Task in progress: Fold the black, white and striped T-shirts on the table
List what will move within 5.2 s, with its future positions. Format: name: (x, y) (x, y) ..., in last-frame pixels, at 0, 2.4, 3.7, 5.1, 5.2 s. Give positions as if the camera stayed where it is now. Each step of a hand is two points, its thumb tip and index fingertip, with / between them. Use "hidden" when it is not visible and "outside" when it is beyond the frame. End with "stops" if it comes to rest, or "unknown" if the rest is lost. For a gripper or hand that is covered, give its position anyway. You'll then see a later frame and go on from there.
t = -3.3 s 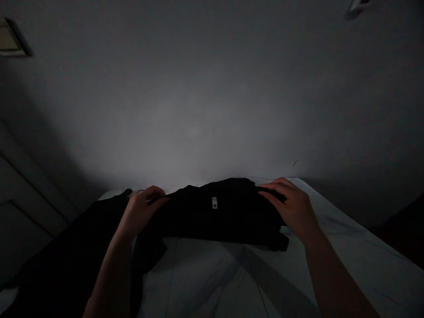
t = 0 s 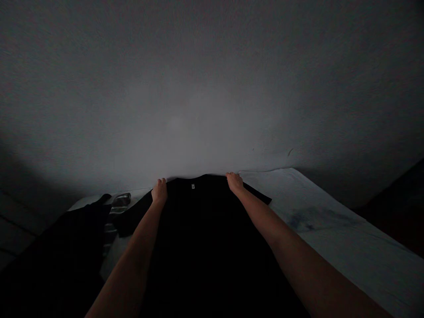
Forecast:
black T-shirt with white neck label: (205, 247) (198, 275) stops
black T-shirt with white side tag: (60, 261) (60, 261) (60, 261) outside outside
left hand: (163, 186)/(164, 183) outside (191, 209)/(189, 197) outside outside
right hand: (229, 178)/(226, 178) (293, 247)/(288, 242) (201, 208)/(203, 197) unknown

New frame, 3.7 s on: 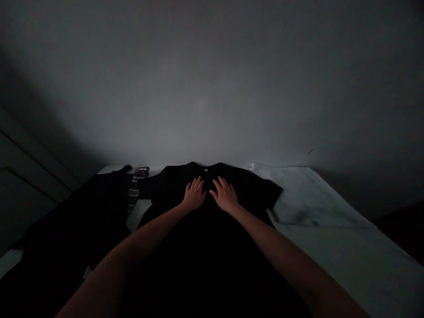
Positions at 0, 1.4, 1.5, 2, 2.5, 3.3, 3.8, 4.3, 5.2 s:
black T-shirt with white neck label: (209, 238) (209, 238) (209, 238) (209, 238) (193, 228) (201, 247) (207, 229) (216, 246) (218, 248)
black T-shirt with white side tag: (76, 234) (36, 274) (42, 272) stops
left hand: (203, 189)/(201, 179) (82, 275)/(97, 262) (112, 266)/(116, 256) (149, 196)/(143, 196) (146, 207)/(144, 205) (135, 270)/(140, 256) (136, 259)/(141, 250) (147, 290)/(163, 255) (178, 193)/(183, 188)

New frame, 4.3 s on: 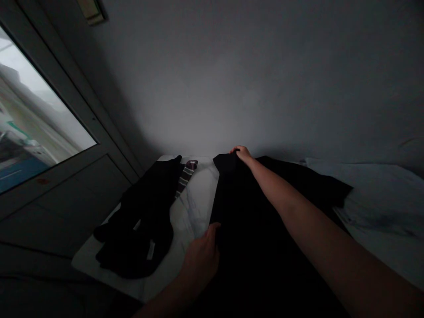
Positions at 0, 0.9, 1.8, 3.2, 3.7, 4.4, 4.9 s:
black T-shirt with white neck label: (268, 230) (271, 230) (264, 220) (279, 246) (279, 246) (296, 271) (290, 263)
left hand: (211, 248)/(220, 227) (227, 179)/(231, 175) (234, 158)/(236, 156) (238, 172)/(237, 166) (230, 274)/(232, 266) outside outside

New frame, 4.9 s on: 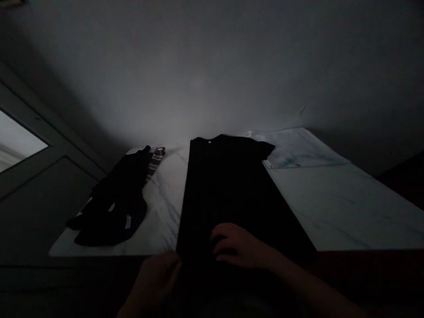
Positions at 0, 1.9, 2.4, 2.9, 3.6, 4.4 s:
black T-shirt with white neck label: (229, 199) (217, 197) (217, 194) (216, 178) (217, 188) (216, 205)
right hand: (219, 258)/(215, 253) (249, 237)/(236, 220) (239, 172)/(235, 171) unknown

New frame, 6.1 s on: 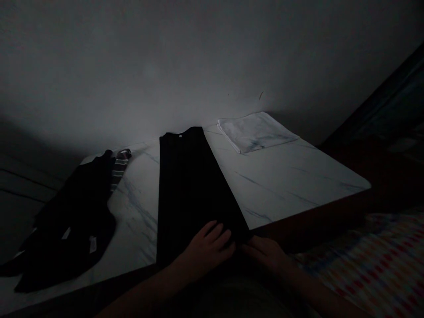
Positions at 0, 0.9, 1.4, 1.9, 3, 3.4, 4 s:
black T-shirt with white neck label: hidden (194, 194) (192, 197) (195, 202) (192, 178) (191, 176) (189, 176)
left hand: (226, 248)/(234, 245) (167, 275)/(182, 262) (169, 273)/(184, 260) (148, 232)/(155, 223) (179, 159)/(176, 150) (161, 167)/(154, 162) (171, 166)/(167, 159)

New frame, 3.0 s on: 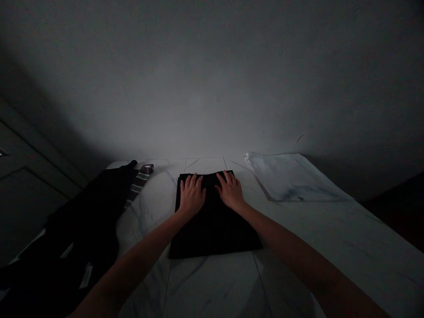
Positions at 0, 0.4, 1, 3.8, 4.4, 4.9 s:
black T-shirt with white neck label: (212, 216) (211, 213) (208, 214) (286, 178) stops
black T-shirt with white side tag: (79, 238) (79, 238) (79, 238) (79, 238) (76, 245) (128, 234)
left hand: (202, 190)/(200, 178) (181, 193)/(174, 184) (192, 197)/(188, 186) (151, 176)/(152, 173) (99, 187)/(96, 189) (200, 239)/(201, 233)
right hand: (217, 185)/(218, 174) (234, 197)/(237, 190) (228, 191)/(228, 186) unknown

